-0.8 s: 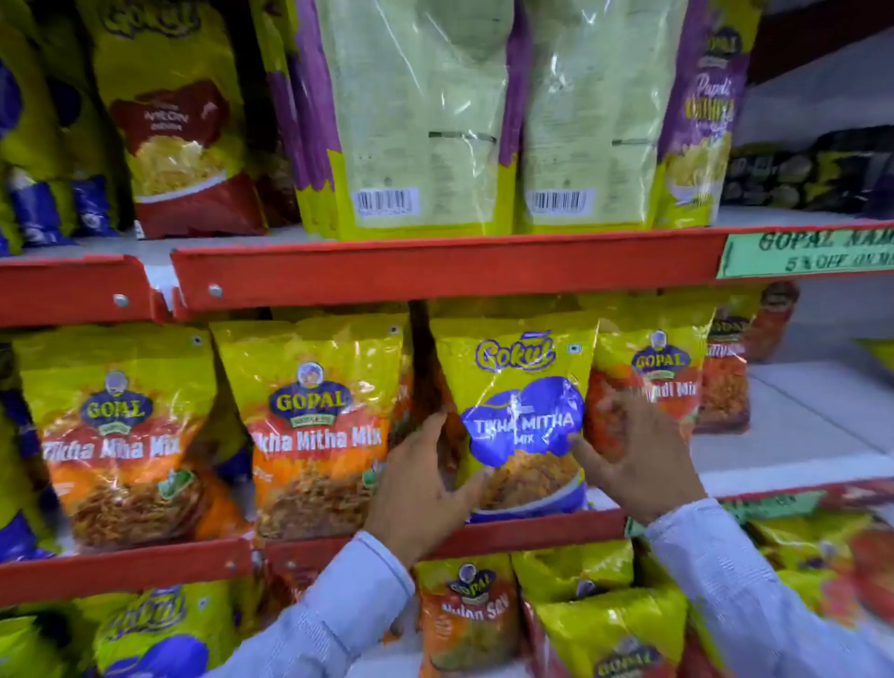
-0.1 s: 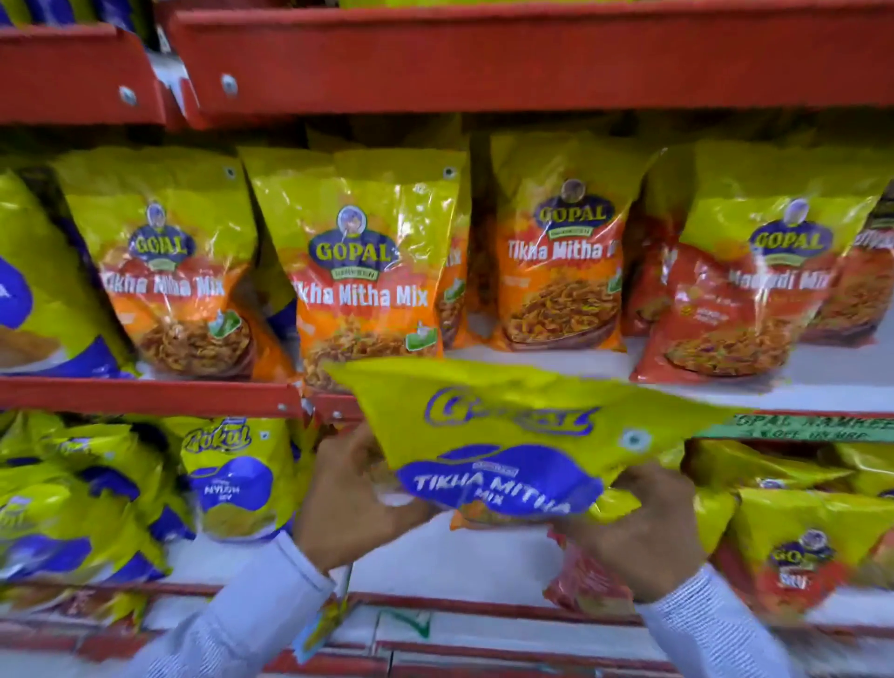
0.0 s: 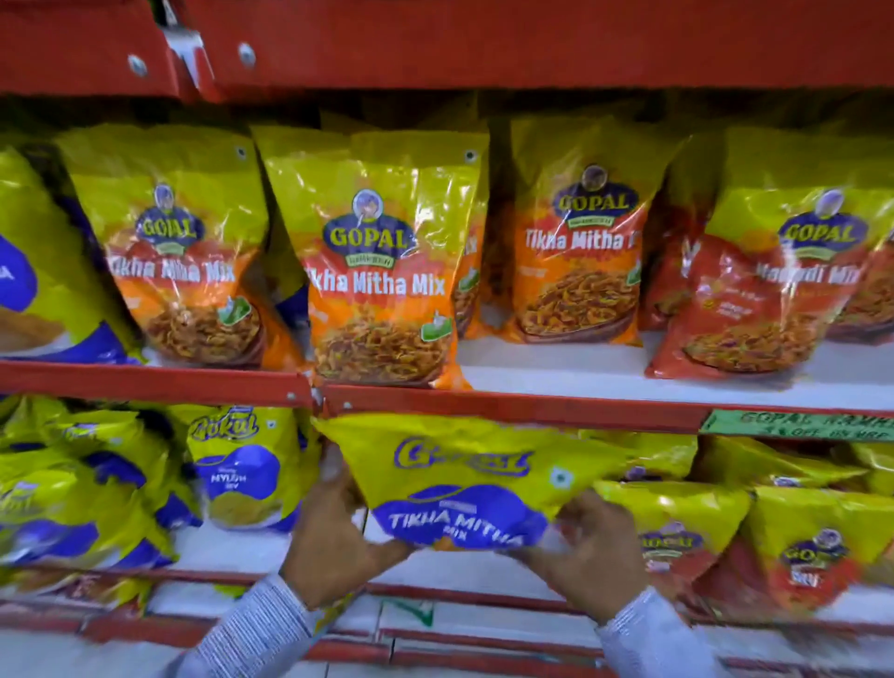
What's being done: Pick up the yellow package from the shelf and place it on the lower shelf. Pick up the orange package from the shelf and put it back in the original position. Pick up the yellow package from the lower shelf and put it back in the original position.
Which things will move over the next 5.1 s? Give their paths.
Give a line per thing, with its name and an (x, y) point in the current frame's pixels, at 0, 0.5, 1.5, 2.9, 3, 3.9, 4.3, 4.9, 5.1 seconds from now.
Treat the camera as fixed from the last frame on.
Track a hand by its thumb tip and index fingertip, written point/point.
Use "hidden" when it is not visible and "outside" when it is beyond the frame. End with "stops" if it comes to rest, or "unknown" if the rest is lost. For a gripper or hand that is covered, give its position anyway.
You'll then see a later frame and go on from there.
yellow and blue Gokul Tikha Mitha Mix packet: (458, 492) (392, 480) (395, 460) (395, 460) (395, 460) (395, 460) (395, 460) (395, 460) (388, 481)
orange and yellow Gopal Tikha Mitha Mix packet: (175, 254) (175, 254) (196, 261) (590, 276) (587, 288) (595, 283) (598, 276) stops
left hand: (425, 534)/(407, 476) (364, 533)/(374, 497) (169, 336)/(166, 301) (590, 358)/(542, 315) (585, 360)/(537, 322) (579, 203)/(605, 134) (524, 305)/(532, 233) (362, 527)/(349, 485) (370, 541)/(369, 487)
right hand: (499, 551)/(519, 492) (414, 535)/(422, 498) (191, 346)/(255, 309) (632, 353)/(637, 312) (624, 358)/(628, 320) (671, 189)/(697, 135) (595, 299)/(628, 218) (424, 532)/(438, 497) (413, 536)/(425, 498)

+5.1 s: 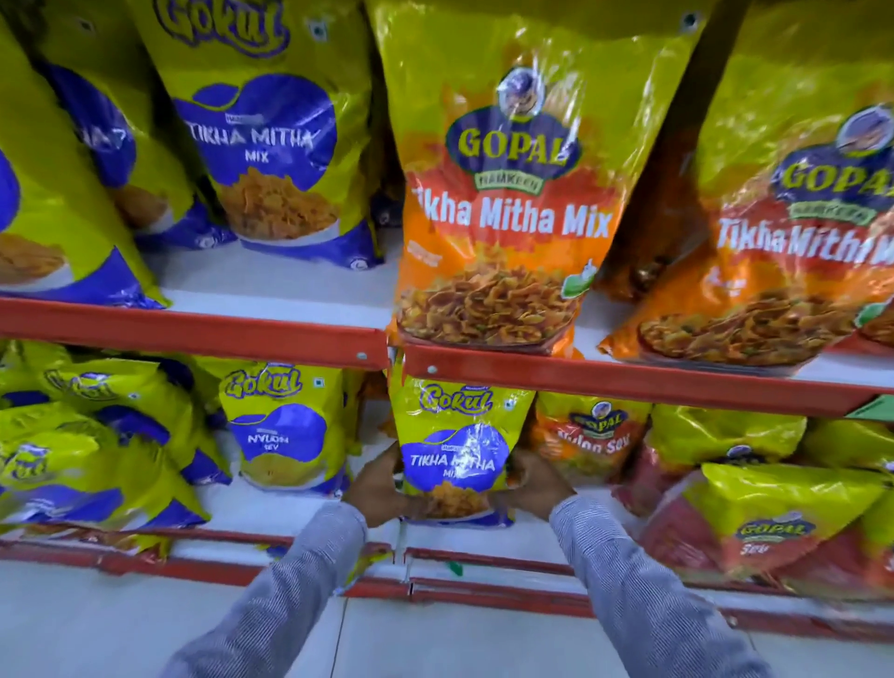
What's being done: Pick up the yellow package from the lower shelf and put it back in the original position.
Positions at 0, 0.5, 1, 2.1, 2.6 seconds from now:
yellow and blue Gokul Tikha Mitha Mix packet: (455, 450) (460, 449) (203, 265) (227, 182) (224, 174)
left hand: (434, 512)/(426, 452) (426, 520)/(411, 450) (183, 392)/(174, 317) (96, 2)/outside (204, 147)/(171, 35)
right hand: (484, 510)/(486, 465) (513, 513)/(517, 443) (300, 373)/(330, 266) (293, 15)/outside (291, 123)/outside

